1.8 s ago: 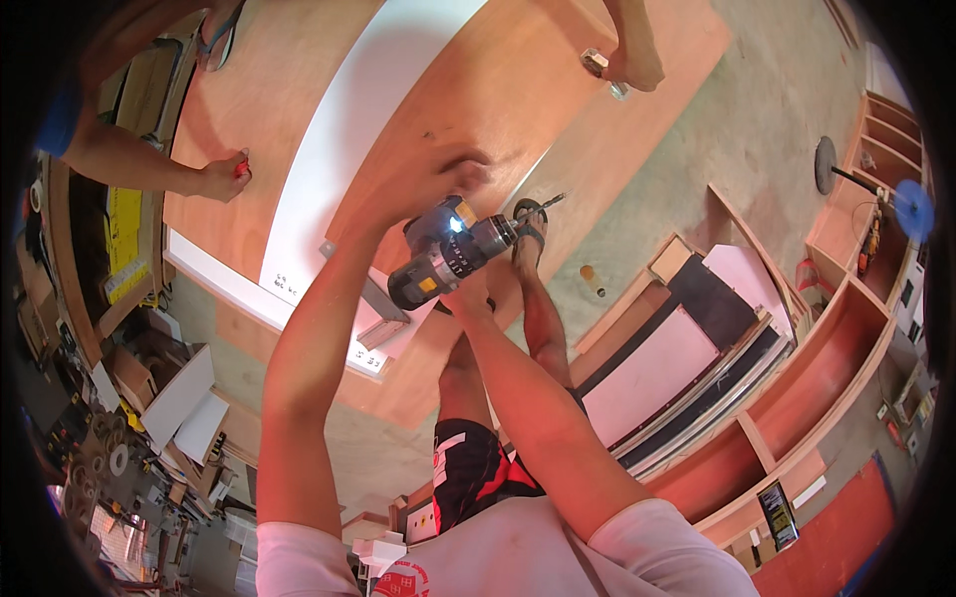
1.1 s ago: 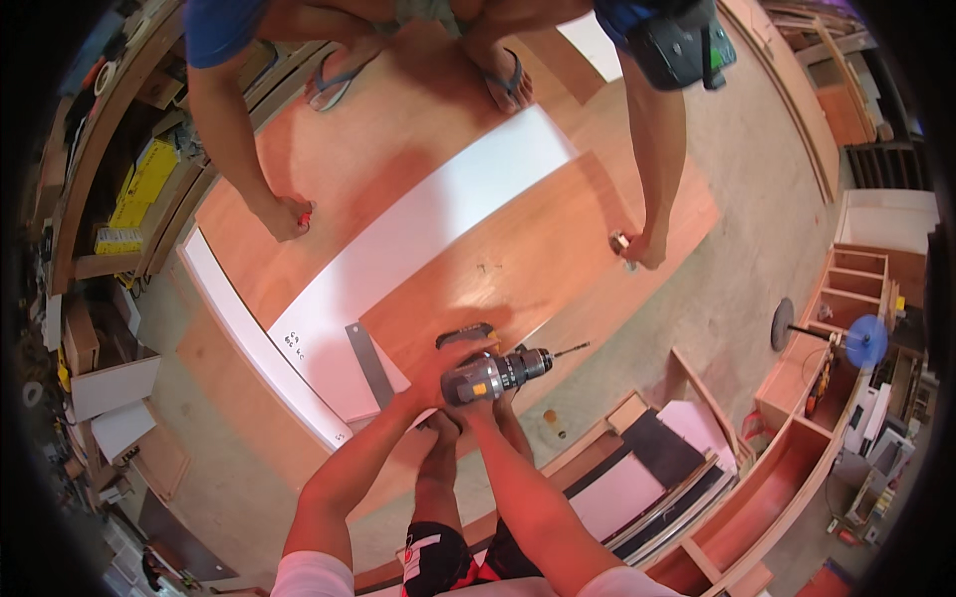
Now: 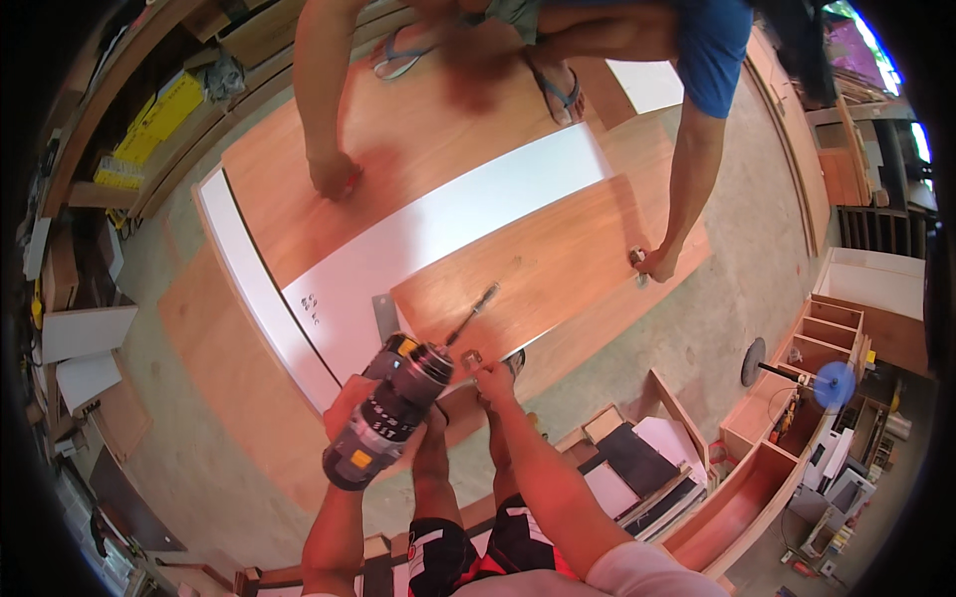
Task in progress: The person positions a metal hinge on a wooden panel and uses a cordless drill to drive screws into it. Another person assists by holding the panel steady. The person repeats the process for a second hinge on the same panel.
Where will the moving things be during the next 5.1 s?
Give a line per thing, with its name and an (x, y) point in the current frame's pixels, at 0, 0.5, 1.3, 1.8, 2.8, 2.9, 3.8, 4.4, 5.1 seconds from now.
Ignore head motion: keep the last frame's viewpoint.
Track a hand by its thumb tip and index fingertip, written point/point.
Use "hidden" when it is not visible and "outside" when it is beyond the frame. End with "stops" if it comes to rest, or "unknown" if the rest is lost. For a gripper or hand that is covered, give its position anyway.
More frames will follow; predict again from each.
cordless drill: (379, 421) (343, 432) (361, 435) (366, 435) (371, 434) (371, 435) (387, 438) (419, 448) (451, 434)
plywood door panel: (526, 273) (516, 282) (505, 300) (503, 302) (494, 302) (495, 303) (494, 307) (489, 314) (499, 314)
left hand: (398, 412)/(377, 383) (364, 454)/(353, 430) (382, 448)/(361, 423) (389, 448)/(367, 424) (389, 444)/(372, 423) (392, 444)/(368, 420) (405, 448)/(371, 421) (436, 465)/(401, 428) (464, 452)/(438, 414)

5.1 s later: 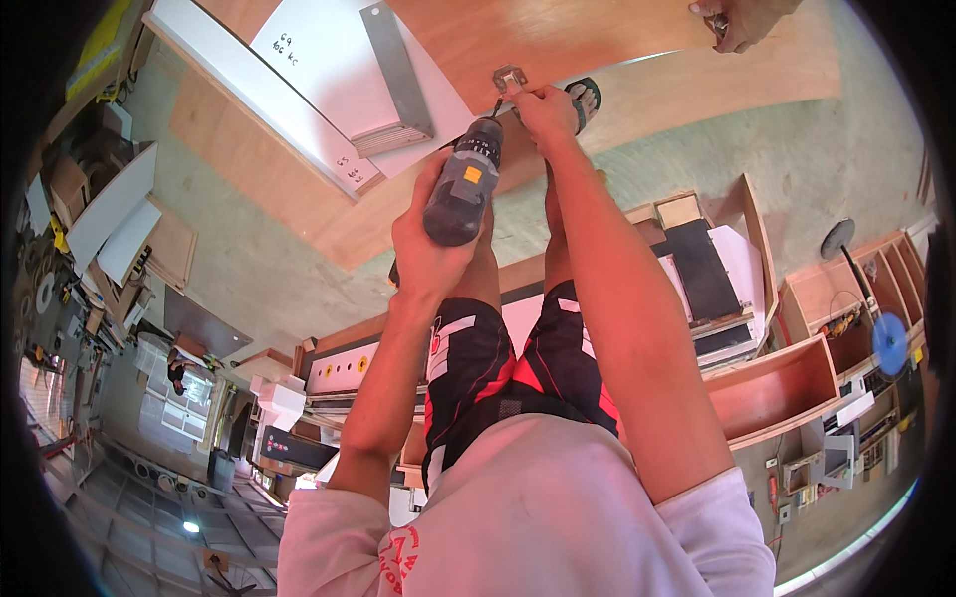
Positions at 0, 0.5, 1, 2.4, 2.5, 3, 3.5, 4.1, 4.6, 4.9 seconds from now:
cordless drill: (463, 182) (471, 171) (473, 169) (482, 168) (481, 167) (482, 167) (484, 167) (493, 168) (491, 161) (503, 156)
left hand: (480, 211)/(446, 152) (490, 195)/(454, 139) (491, 194)/(456, 138) (495, 191)/(464, 135) (495, 191)/(465, 135) (496, 191)/(464, 135) (496, 191)/(466, 132) (496, 201)/(471, 134) (490, 207)/(474, 120) (494, 201)/(484, 115)

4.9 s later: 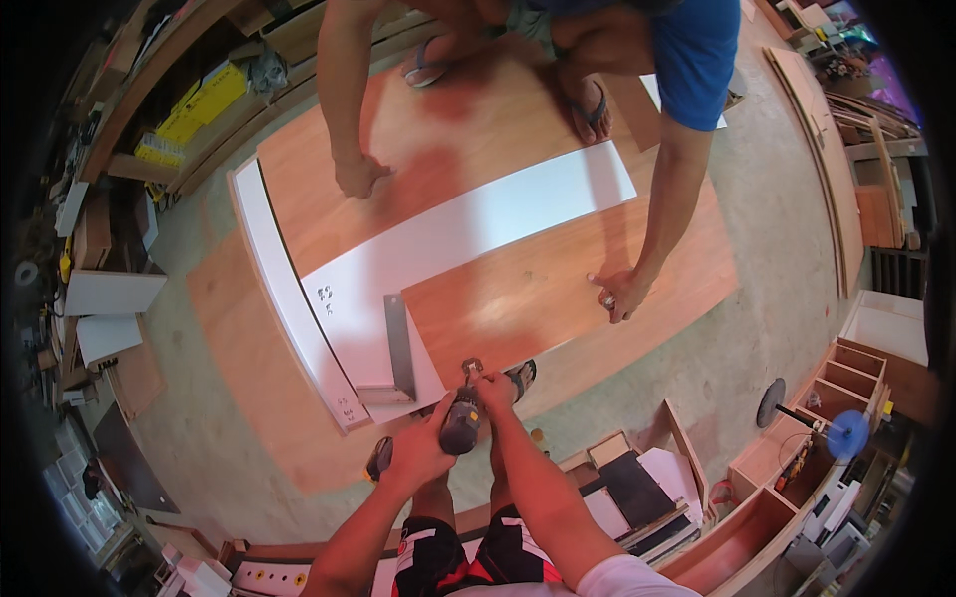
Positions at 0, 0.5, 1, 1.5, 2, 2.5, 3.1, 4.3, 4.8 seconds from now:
cordless drill: (462, 421) (449, 431) (466, 435) (429, 420) (456, 431) (448, 432) (425, 430) (421, 406) (440, 423)
left hand: (454, 450)/(452, 393) (451, 457)/(439, 405) (449, 466)/(459, 406) (441, 439)/(427, 393) (456, 458)/(445, 402) (429, 457)/(450, 405) (440, 445)/(426, 415) (424, 424)/(422, 383) (446, 440)/(437, 393)

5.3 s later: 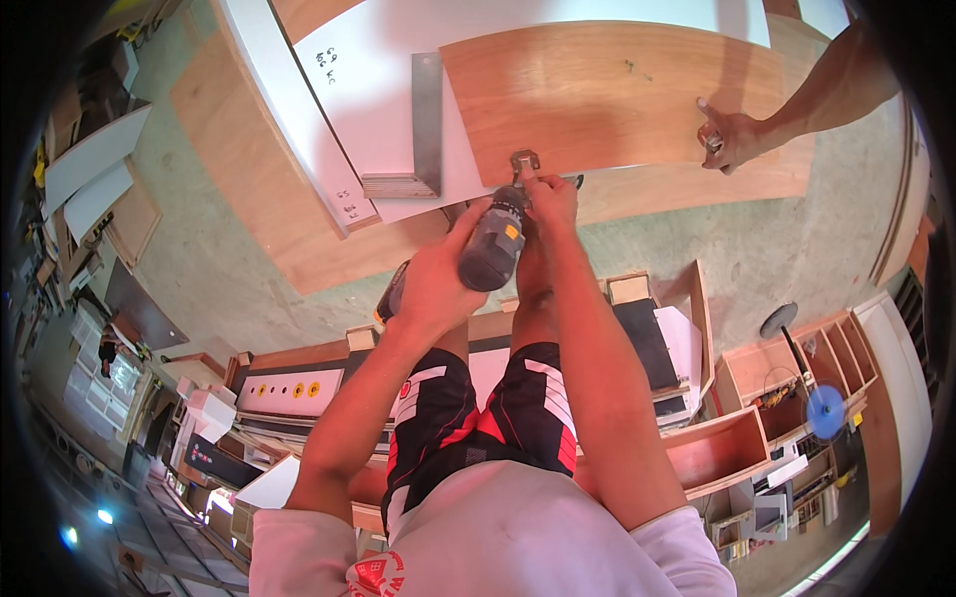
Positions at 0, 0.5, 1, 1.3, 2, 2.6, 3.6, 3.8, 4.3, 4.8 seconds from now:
cordless drill: (494, 242) (507, 252) stops
left hand: (490, 272)/(485, 199) (494, 285)/(496, 208) (499, 285)/(500, 211) (499, 285)/(495, 207) (508, 286)/(495, 208) (503, 287)/(494, 207) (495, 290)/(495, 214) (495, 287)/(494, 211) (494, 287)/(495, 208) (502, 288)/(492, 207)

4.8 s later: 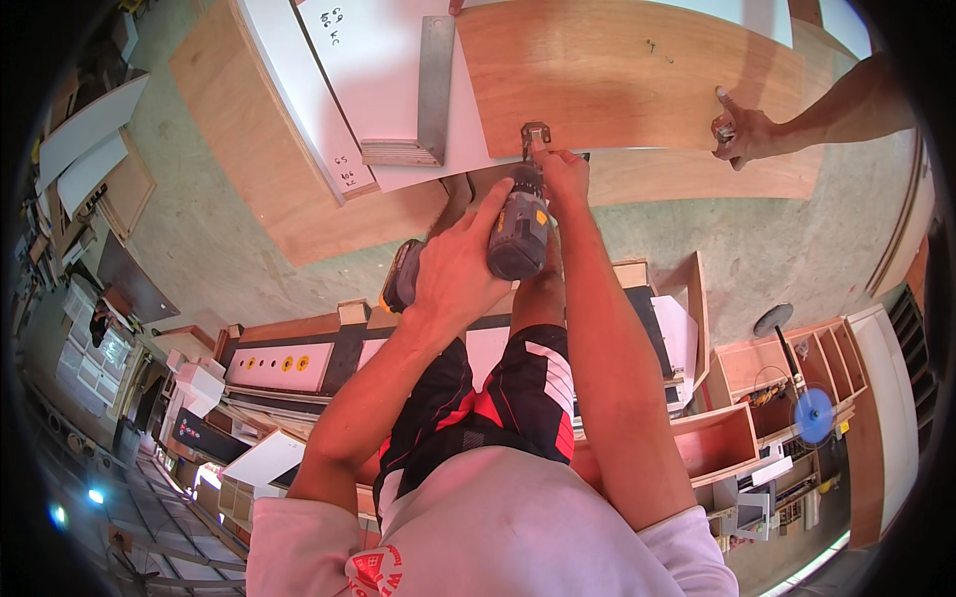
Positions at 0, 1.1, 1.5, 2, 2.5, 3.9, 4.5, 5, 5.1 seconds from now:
cordless drill: (518, 227) (517, 220) (509, 225) (511, 223) (513, 222) (525, 213) stops
left hand: (510, 264)/(505, 178) (512, 254)/(503, 175) (508, 253)/(498, 180) (511, 252)/(497, 177) (509, 250)/(499, 176) (517, 243)/(511, 166) (518, 234)/(511, 170) stops

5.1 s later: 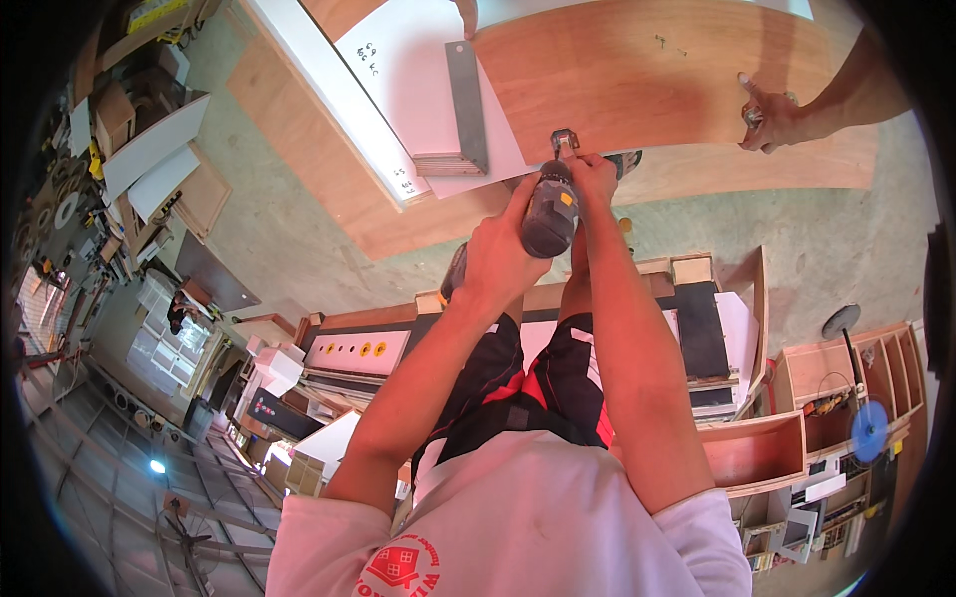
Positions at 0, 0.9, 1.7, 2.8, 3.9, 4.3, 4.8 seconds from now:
cordless drill: (550, 212) (555, 206) (522, 219) (484, 204) (475, 196) stops
left hand: (546, 236)/(537, 175) (549, 233)/(538, 168) (527, 246)/(507, 186) (508, 221)/(504, 207) (495, 213)/(495, 204) stops
right hand: (559, 146)/(570, 162) (560, 147)/(571, 162) (575, 144)/(578, 158) (578, 137)/(581, 149) (573, 138)/(579, 150) (572, 138)/(579, 150) (596, 129)/(615, 138)

